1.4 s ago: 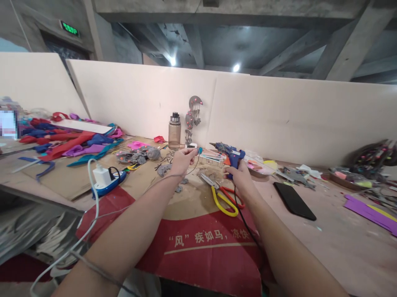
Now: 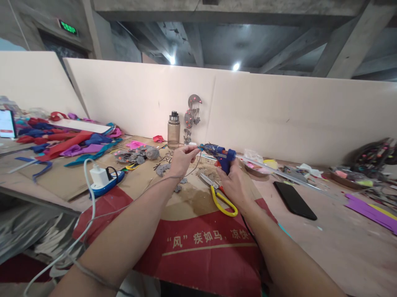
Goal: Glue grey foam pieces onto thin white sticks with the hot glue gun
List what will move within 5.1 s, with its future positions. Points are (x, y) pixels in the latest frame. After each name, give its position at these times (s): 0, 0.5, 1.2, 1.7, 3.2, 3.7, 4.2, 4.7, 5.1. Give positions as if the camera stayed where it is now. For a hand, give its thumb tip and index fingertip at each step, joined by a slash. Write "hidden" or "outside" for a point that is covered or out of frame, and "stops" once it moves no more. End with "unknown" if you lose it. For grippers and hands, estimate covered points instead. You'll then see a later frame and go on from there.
blue hot glue gun: (222, 155) (222, 154) (222, 155) (221, 156) (221, 156) (221, 156) (226, 155) (230, 168) hidden
small teal craft piece on a thin strand: (201, 147) (200, 145) (201, 146) (200, 146) (201, 147) (201, 146) (200, 146) (205, 152) (209, 156)
left hand: (201, 149)/(200, 150) (202, 149)/(199, 149) (201, 148)/(200, 149) (200, 148)/(200, 149) (201, 148)/(200, 149) (201, 148)/(199, 148) (200, 148)/(198, 149) (204, 153)/(203, 154) (205, 157)/(206, 157)
right hand: (218, 166)/(221, 156) (218, 166)/(222, 155) (218, 166)/(221, 156) (218, 169)/(219, 162) (218, 169)/(219, 164) (218, 169)/(219, 163) (220, 167)/(223, 159) (226, 172)/(230, 175) (218, 162)/(223, 163)

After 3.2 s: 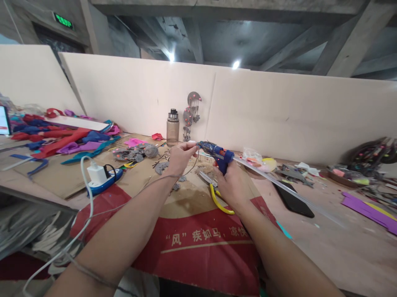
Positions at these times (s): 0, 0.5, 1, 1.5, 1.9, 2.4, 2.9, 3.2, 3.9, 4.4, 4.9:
blue hot glue gun: (220, 154) (220, 154) (225, 153) (229, 166) hidden hidden hidden hidden hidden hidden hidden
small teal craft piece on a thin strand: (200, 144) (200, 144) (199, 144) (204, 150) (208, 154) (212, 160) (213, 160) (214, 161) (212, 161) (213, 160) (217, 162)
left hand: (200, 146)/(199, 146) (200, 146)/(198, 146) (199, 146)/(198, 147) (203, 151)/(202, 152) (204, 155)/(205, 155) (209, 161)/(211, 160) (214, 160)/(214, 160) (214, 161)/(215, 160) (214, 158)/(211, 160) (213, 160)/(211, 163) (215, 158)/(217, 161)
right hand: (217, 167)/(218, 162) (217, 167)/(218, 161) (219, 165)/(222, 157) (225, 170)/(229, 173) (217, 160)/(222, 161) (212, 161)/(214, 163) (217, 158)/(215, 164) (218, 158)/(214, 164) (215, 159)/(213, 167) (213, 160)/(216, 169) (218, 160)/(220, 165)

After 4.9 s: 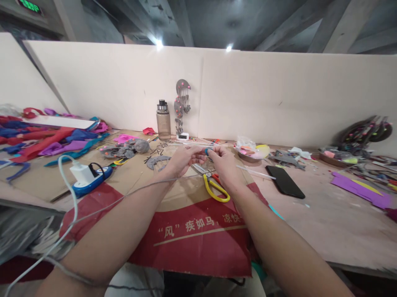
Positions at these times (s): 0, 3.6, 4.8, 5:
small teal craft piece on a thin strand: (207, 152) (188, 135) stops
left hand: (205, 148)/(207, 151) (186, 135)/(185, 138) stops

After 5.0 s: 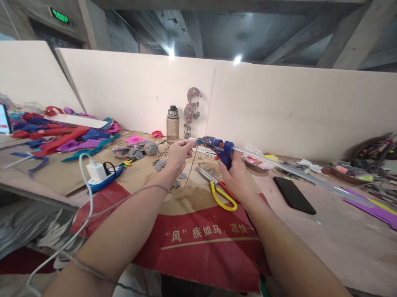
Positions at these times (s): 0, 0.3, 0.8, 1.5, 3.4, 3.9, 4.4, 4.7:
small teal craft piece on a thin strand: (199, 142) (198, 141) (199, 141) (198, 141) (199, 142) (198, 141) (206, 146) (210, 149)
left hand: (198, 141)/(195, 145) (197, 140)/(195, 144) (198, 140)/(196, 145) (197, 140)/(195, 145) (198, 141)/(195, 146) (197, 140)/(194, 146) (204, 145)/(202, 149) (208, 149)/(207, 150)

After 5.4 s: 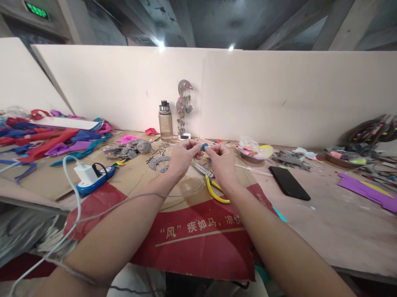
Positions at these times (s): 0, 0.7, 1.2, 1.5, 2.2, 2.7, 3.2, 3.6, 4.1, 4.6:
small teal craft piece on a thin strand: (204, 148) (207, 149) (208, 150) (206, 150) (208, 150) (212, 151) (212, 155) (210, 155) (207, 155) (201, 149)
left hand: (204, 145)/(202, 148) (205, 146)/(205, 151) (208, 150)/(206, 152) (206, 149)/(204, 151) (207, 149)/(208, 150) (191, 146)/(189, 150) (196, 141)/(191, 149) (210, 153)/(210, 156) (207, 155)/(207, 157) (199, 148)/(199, 150)
right hand: (207, 147)/(208, 151) (209, 148)/(207, 148) (208, 149)/(207, 152) (207, 150)/(205, 151) (211, 150)/(210, 154) (214, 151)/(214, 155) (215, 153)/(215, 158) (213, 154)/(213, 158) (210, 155)/(210, 156) (207, 155)/(205, 160)

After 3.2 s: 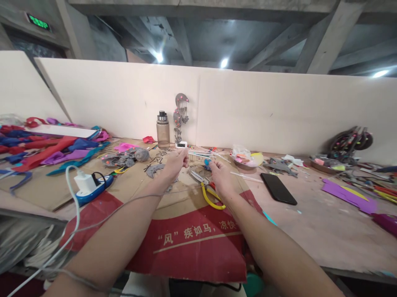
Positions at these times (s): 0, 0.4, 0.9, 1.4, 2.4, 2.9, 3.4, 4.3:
small teal craft piece on a thin strand: (207, 163) (205, 164) (202, 163) (196, 158) (188, 152) stops
left hand: (192, 151)/(188, 158) (205, 162)/(205, 165) (203, 163)/(202, 166) (195, 157)/(195, 159) (190, 152)/(187, 154) (185, 152)/(182, 154) stops
right hand: (210, 162)/(210, 166) (207, 162)/(208, 166) (205, 163)/(205, 164) (202, 164)/(200, 168) unknown

